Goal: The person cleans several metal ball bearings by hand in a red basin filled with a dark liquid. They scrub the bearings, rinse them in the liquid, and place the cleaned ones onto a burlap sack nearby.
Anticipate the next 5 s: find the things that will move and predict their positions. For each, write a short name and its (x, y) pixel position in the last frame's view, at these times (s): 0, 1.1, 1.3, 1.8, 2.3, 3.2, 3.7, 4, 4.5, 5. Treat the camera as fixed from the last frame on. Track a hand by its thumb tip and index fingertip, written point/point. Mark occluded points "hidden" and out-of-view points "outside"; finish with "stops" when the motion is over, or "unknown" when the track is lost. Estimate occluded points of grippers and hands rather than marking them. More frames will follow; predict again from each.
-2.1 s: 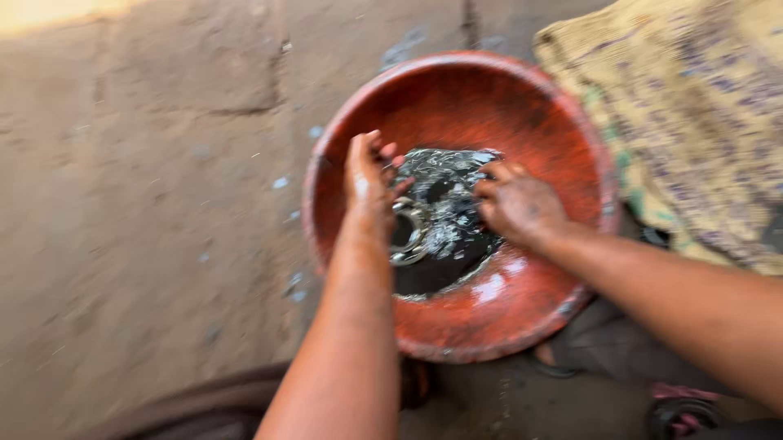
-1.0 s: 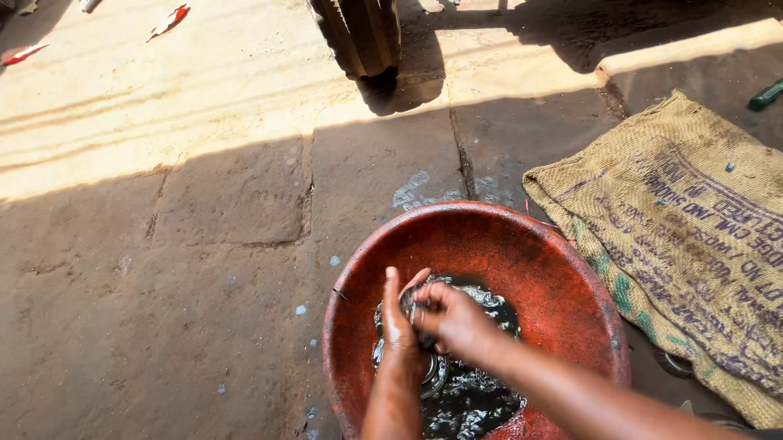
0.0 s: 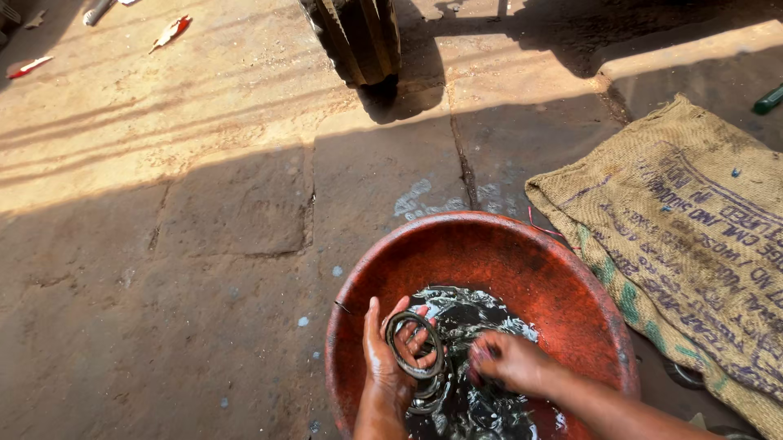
steel ball bearing: (425, 387) (425, 387) (425, 387) (425, 387) (415, 374) (490, 407) outside outside outside outside
thin bearing seal ring: (414, 345) (448, 339) (452, 348) (444, 330) (486, 348) (512, 296) (534, 316) (506, 313) (510, 332) (483, 333)
small dark scrubbing rag: (480, 363) (457, 323) (474, 339) (486, 350) (496, 359) stops
left hand: (371, 299)/(409, 298) (426, 296)/(454, 303) (434, 326)/(438, 315) (423, 325)/(437, 331) (413, 376)/(380, 368) (459, 330)/(439, 307) (427, 342)/(418, 338) (397, 310)/(406, 337) (384, 304)/(403, 314) (394, 287)/(414, 297)
right hand: (472, 369)/(474, 364) (451, 310)/(460, 305) (479, 318)/(482, 315) (472, 318)/(470, 316) (500, 331)/(501, 315) (511, 275)/(512, 267) (515, 309)/(511, 288) (498, 316)/(489, 292) (488, 317)/(486, 293) (485, 285)/(470, 287)

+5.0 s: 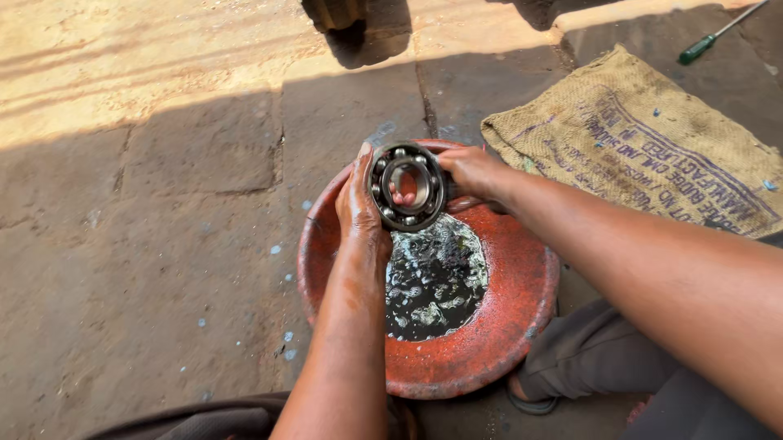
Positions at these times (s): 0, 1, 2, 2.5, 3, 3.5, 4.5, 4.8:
steel ball bearing: (406, 187) (363, 167) (405, 170) (401, 172) (404, 166) (382, 154) (401, 145) (411, 146)
thin bearing seal ring: (436, 196) (392, 197) (416, 191) (411, 194) (412, 189) (396, 185) (411, 176) (418, 176)
left hand: (365, 149)/(382, 164) (349, 192)/(373, 188) (390, 181)/(399, 185) (379, 185)/(394, 187) (379, 187)/(393, 185) (360, 185)/(379, 180) (396, 186)/(389, 177) (408, 198)/(388, 178)
right hand: (439, 160)/(428, 168) (403, 233)/(381, 208) (442, 171)/(435, 177) (439, 171)/(432, 181) (439, 171)/(433, 175) (424, 179)/(419, 176) (435, 186)/(432, 165) (443, 195)/(436, 172)

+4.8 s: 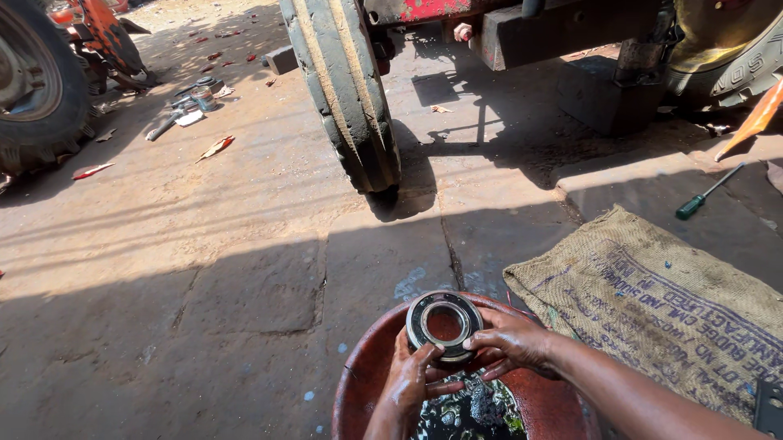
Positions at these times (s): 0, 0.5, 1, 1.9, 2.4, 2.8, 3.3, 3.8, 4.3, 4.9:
steel ball bearing: (444, 328) (442, 326) (444, 327) (449, 333) (450, 329) (455, 344) (449, 355) (451, 365) (441, 337) (450, 327)
left hand: (436, 347)/(417, 324) (437, 346)/(415, 323) (431, 342)/(414, 317) (439, 356)/(423, 337) (418, 331)/(429, 346) (427, 328)/(431, 356) (425, 322)/(426, 343) (432, 333)/(432, 342) (406, 329)/(421, 320) (400, 303)/(422, 301)
right hand: (469, 345)/(461, 319) (465, 341)/(459, 312) (463, 352)/(461, 314) (473, 335)/(471, 310) (480, 307)/(470, 312) (462, 315)/(460, 325) (452, 319)/(455, 332) (448, 330)/(445, 331) (462, 309)/(450, 306) (466, 302)/(459, 307)

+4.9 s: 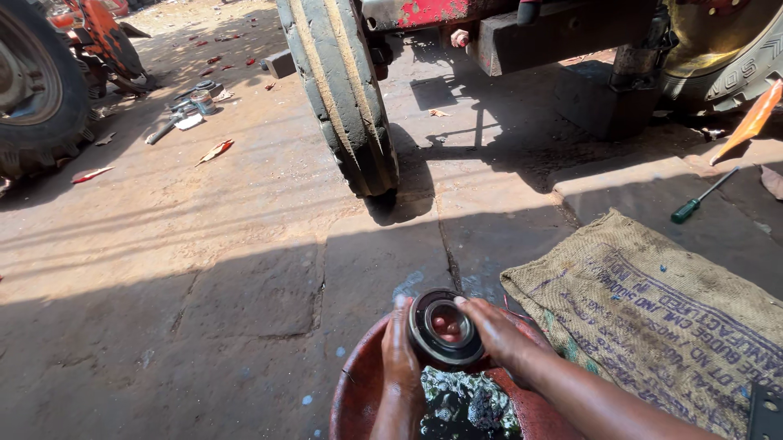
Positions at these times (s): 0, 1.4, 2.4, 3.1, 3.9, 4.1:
steel ball bearing: (447, 329) (428, 351) stops
left hand: (397, 305)/(419, 304) (389, 301)/(396, 303) (384, 308)/(391, 313) stops
right hand: (463, 304)/(456, 309) (470, 326)/(476, 338) (465, 349)/(478, 348) unknown

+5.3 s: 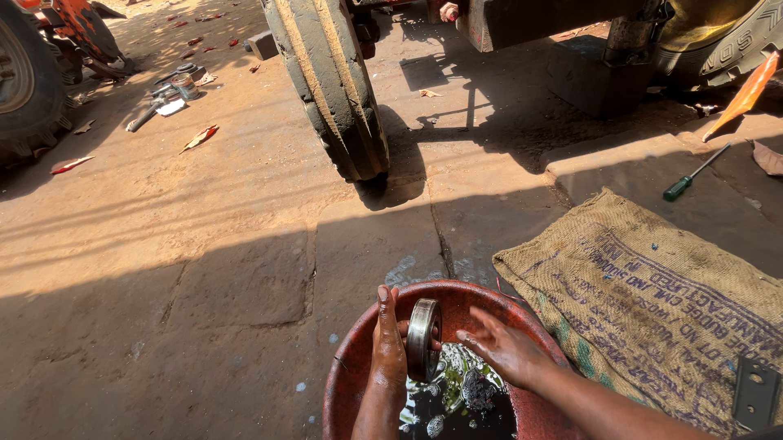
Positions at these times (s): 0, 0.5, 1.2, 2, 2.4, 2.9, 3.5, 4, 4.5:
steel ball bearing: (423, 340) (432, 343) (429, 332) (431, 338) (429, 336) (428, 337) (419, 324) (419, 323) (430, 332)
left hand: (383, 291)/(390, 298) (386, 286)/(412, 287) (380, 282)/(408, 280) (386, 291)/(407, 293) (391, 289)/(402, 292) (388, 290)/(404, 291) (383, 278)/(400, 279) (381, 283)/(400, 282) (388, 276)/(416, 280)
right hand: (459, 339)/(474, 313) (438, 384)/(425, 318) (476, 317)/(489, 345) (473, 327)/(489, 356) (475, 333)/(494, 362) (471, 332)/(494, 364) (465, 316)/(474, 339) (424, 349)/(433, 271) (437, 376)/(425, 300)

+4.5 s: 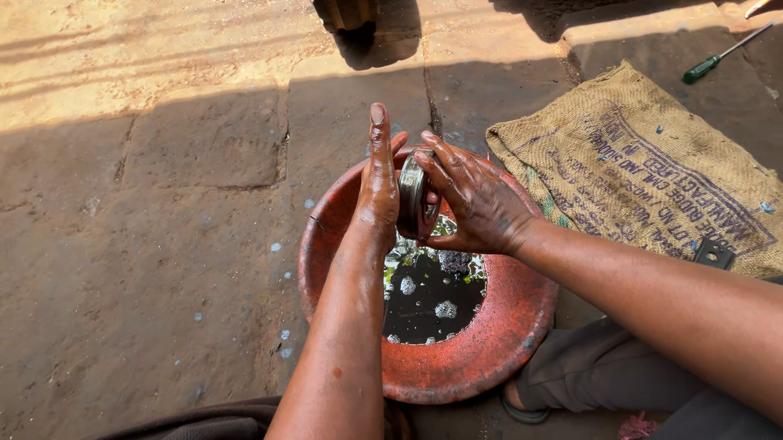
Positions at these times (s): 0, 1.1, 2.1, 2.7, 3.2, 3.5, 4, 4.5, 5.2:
steel ball bearing: (417, 196) (416, 178) (418, 180) (425, 194) (425, 187) (424, 176) (426, 180) (427, 181) (416, 191)
left hand: (374, 124)/(404, 142) (373, 111)/(394, 126) (377, 116)/(396, 129) (389, 126)/(421, 142) (377, 119)/(415, 132) (371, 116)/(410, 124) (378, 118)/(411, 128) (381, 123)/(411, 131) (374, 123)/(413, 144)
right hand: (419, 241)/(415, 156) (465, 145)/(448, 177) (461, 153)/(450, 178) (415, 235)/(430, 151) (458, 155)/(437, 189) (460, 125)/(437, 173) (473, 115)/(433, 163) (472, 117)/(434, 162) (420, 193)/(430, 147)

